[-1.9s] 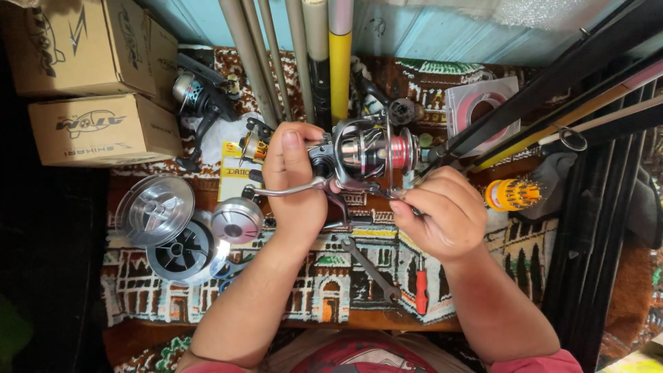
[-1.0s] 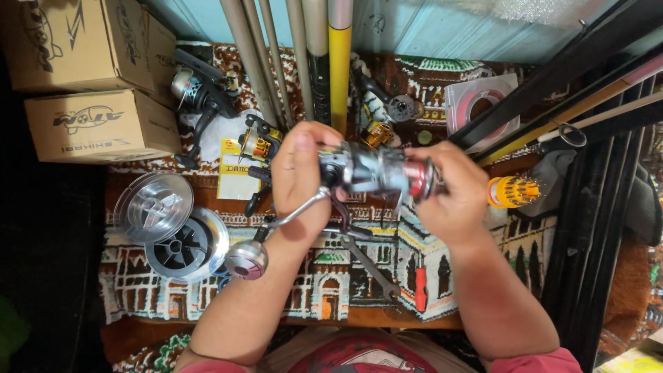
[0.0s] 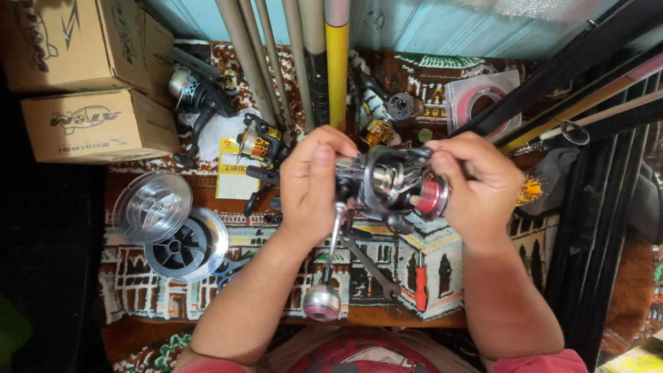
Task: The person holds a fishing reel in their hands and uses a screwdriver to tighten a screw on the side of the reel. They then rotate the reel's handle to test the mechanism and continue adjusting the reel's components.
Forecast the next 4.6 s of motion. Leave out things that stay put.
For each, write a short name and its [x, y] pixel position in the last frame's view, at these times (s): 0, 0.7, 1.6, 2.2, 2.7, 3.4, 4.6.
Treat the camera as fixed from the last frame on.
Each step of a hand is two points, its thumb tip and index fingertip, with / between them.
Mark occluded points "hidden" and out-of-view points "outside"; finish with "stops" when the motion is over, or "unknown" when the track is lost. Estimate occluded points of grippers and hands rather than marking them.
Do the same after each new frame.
silver spinning reel with red spool: [385, 181] [363, 157] [357, 160] [391, 194] [356, 157] [370, 179] [360, 166]
small screwdriver: [466, 171] [417, 210] [414, 201] [478, 177] [411, 206] [442, 177] [423, 195]
left hand: [324, 148]/[358, 161] [287, 138]/[326, 142] [271, 134]/[314, 143] [337, 157]/[369, 169] [285, 135]/[312, 137] [302, 136]/[344, 150] [288, 136]/[328, 144]
right hand: [431, 150]/[427, 147] [393, 199]/[404, 197] [382, 190]/[393, 180] [453, 164]/[448, 160] [384, 189]/[390, 184] [404, 157]/[409, 149] [393, 177]/[400, 181]

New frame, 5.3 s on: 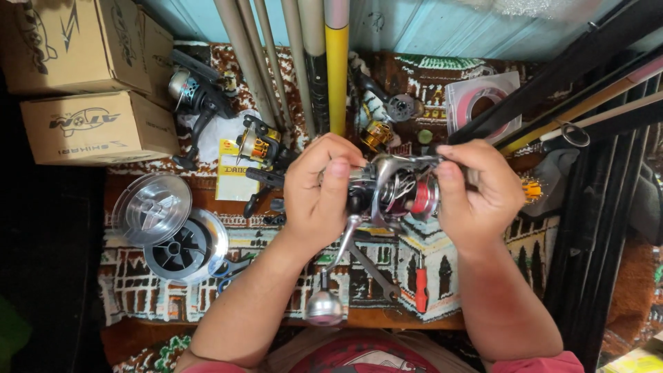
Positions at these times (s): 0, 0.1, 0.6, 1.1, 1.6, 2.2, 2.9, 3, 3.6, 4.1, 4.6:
silver spinning reel with red spool: [387, 189] [381, 186] [354, 162] [388, 178] [351, 157] [388, 188] [351, 159] [353, 156] [363, 147] [382, 173] [386, 170]
small screwdriver: [469, 178] [457, 176] [412, 207] [472, 180] [411, 202] [470, 178] [406, 207] [418, 207] hidden hidden hidden
left hand: [339, 157]/[363, 170] [326, 150]/[357, 163] [282, 132]/[319, 144] [342, 151]/[362, 160] [286, 136]/[318, 142] [343, 158]/[363, 169] [275, 127]/[313, 139] [286, 126]/[320, 140] [292, 124]/[328, 137] [315, 130]/[351, 147] [321, 135]/[340, 136]
right hand: [444, 160]/[439, 152] [431, 153]/[422, 150] [390, 192]/[397, 196] [452, 168]/[447, 160] [390, 192]/[396, 185] [445, 166]/[438, 160] [386, 191]/[394, 192] [397, 191]/[403, 193] [391, 189]/[402, 188] [450, 168]/[417, 146] [416, 188]/[413, 154]

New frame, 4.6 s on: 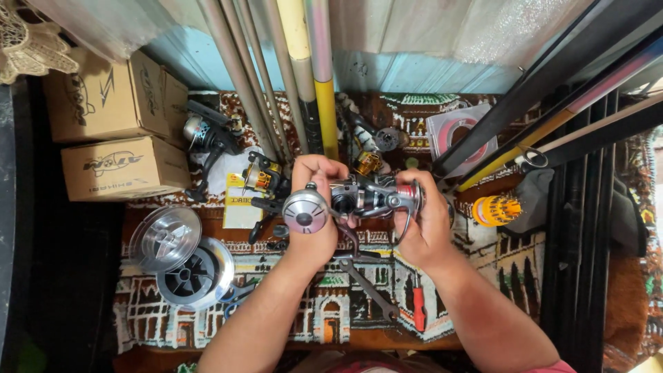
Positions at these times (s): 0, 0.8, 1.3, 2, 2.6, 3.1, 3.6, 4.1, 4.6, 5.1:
silver spinning reel with red spool: [371, 198] [399, 186] [368, 173] [373, 168] [357, 155] [396, 180] [363, 162] [369, 162] [389, 178] [363, 157]
small screwdriver: hidden hidden hidden [447, 205] [406, 211] [480, 187] [414, 205] [432, 214] [426, 215] [420, 216]
left hand: [311, 171]/[328, 170] [398, 218]/[400, 212] [345, 183]/[371, 207] [351, 199]/[362, 199] [325, 174]/[350, 204] [362, 190]/[369, 209] [328, 179]/[346, 198] [336, 180]/[353, 202] [345, 186]/[361, 214] [329, 174]/[348, 199]
right hand: [398, 213]/[396, 182] [435, 197]/[434, 181] [408, 190]/[400, 185] [412, 189]/[432, 179] [381, 196]/[385, 189] [454, 163]/[463, 156] [393, 186]/[389, 180] [406, 197]/[412, 188] [432, 156]/[428, 154] [383, 222]/[396, 193]

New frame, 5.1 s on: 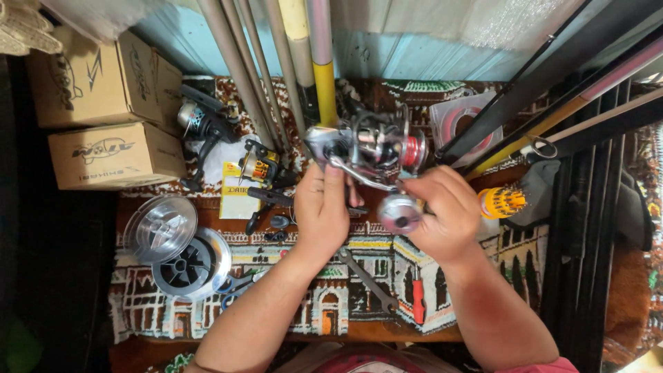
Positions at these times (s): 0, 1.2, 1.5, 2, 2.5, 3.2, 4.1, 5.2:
silver spinning reel with red spool: [366, 145] [382, 156] [404, 181] [364, 150] [378, 158] [364, 149] stops
small screwdriver: [423, 205] [454, 196] [484, 173] [413, 200] [460, 190] [411, 200] stops
left hand: [330, 162]/[350, 187] [354, 168]/[364, 193] [361, 180]/[369, 213] [324, 164]/[347, 190] [354, 171]/[364, 199] [327, 162]/[347, 192] [329, 164]/[340, 194] [329, 167]/[349, 194]
right hand: [386, 211]/[398, 183] [421, 177]/[430, 174] [462, 155]/[454, 158] [389, 185]/[394, 182] [432, 175]/[445, 172] [388, 185]/[390, 182] [397, 178]/[391, 172] [389, 176]/[392, 180]

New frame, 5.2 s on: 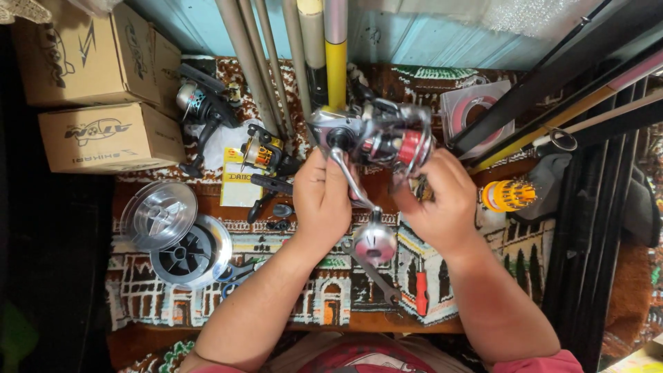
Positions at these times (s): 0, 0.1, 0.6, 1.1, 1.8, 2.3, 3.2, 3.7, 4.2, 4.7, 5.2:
silver spinning reel with red spool: [373, 137] [371, 136] [404, 159] [365, 132] [397, 156] [370, 133] [370, 132] [404, 156] [377, 138] [393, 143] [376, 135]
small screwdriver: [420, 188] [416, 193] [498, 171] [416, 194] [479, 165] [416, 194] [416, 190] [499, 171] [421, 190] [473, 192] [427, 186]
left hand: [334, 153]/[354, 183] [334, 150]/[354, 180] [371, 167]/[372, 196] [328, 147]/[347, 176] [362, 162]/[370, 192] [336, 147]/[354, 177] [335, 146]/[354, 179] [370, 160]/[379, 186] [345, 146]/[358, 180] [357, 154]/[368, 184] [341, 152]/[351, 172]
right hand: [397, 164]/[399, 168] [390, 176]/[400, 179] [472, 143]/[472, 139] [391, 172]/[396, 172] [457, 132]/[451, 132] [390, 180]/[397, 174] [396, 173]/[401, 179] [471, 141]/[476, 133] [394, 168]/[414, 182] [436, 174]/[454, 167] [403, 172]/[405, 154]

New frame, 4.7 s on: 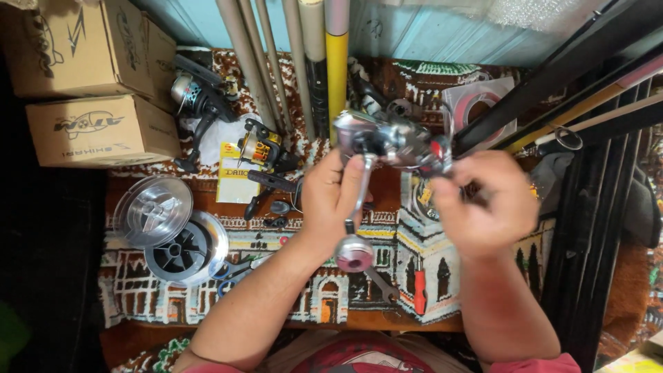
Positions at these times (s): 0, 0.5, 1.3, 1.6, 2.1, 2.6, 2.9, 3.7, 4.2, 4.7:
silver spinning reel with red spool: [394, 142] [376, 135] [403, 154] [374, 133] [400, 145] [377, 130] [375, 133] [375, 131] [381, 137] [403, 157]
small screwdriver: [472, 192] [426, 186] [490, 168] [424, 186] [487, 185] [432, 180] [417, 195] [427, 184] [444, 198] [493, 173]
left hand: [357, 153]/[368, 183] [341, 151]/[351, 171] [364, 162]/[370, 182] [334, 144]/[352, 176] [368, 157]/[372, 189] [334, 142]/[352, 175] [334, 143]/[352, 175] [328, 142]/[348, 175] [346, 147]/[358, 176] [364, 166]/[370, 174]
right hand: [435, 174]/[453, 167] [402, 171]/[404, 153] [465, 143]/[468, 128] [401, 162]/[407, 171] [453, 141]/[463, 157] [402, 161]/[414, 149] [392, 176]/[402, 176] [398, 160]/[414, 157] [419, 173]/[427, 163] [472, 143]/[472, 129]

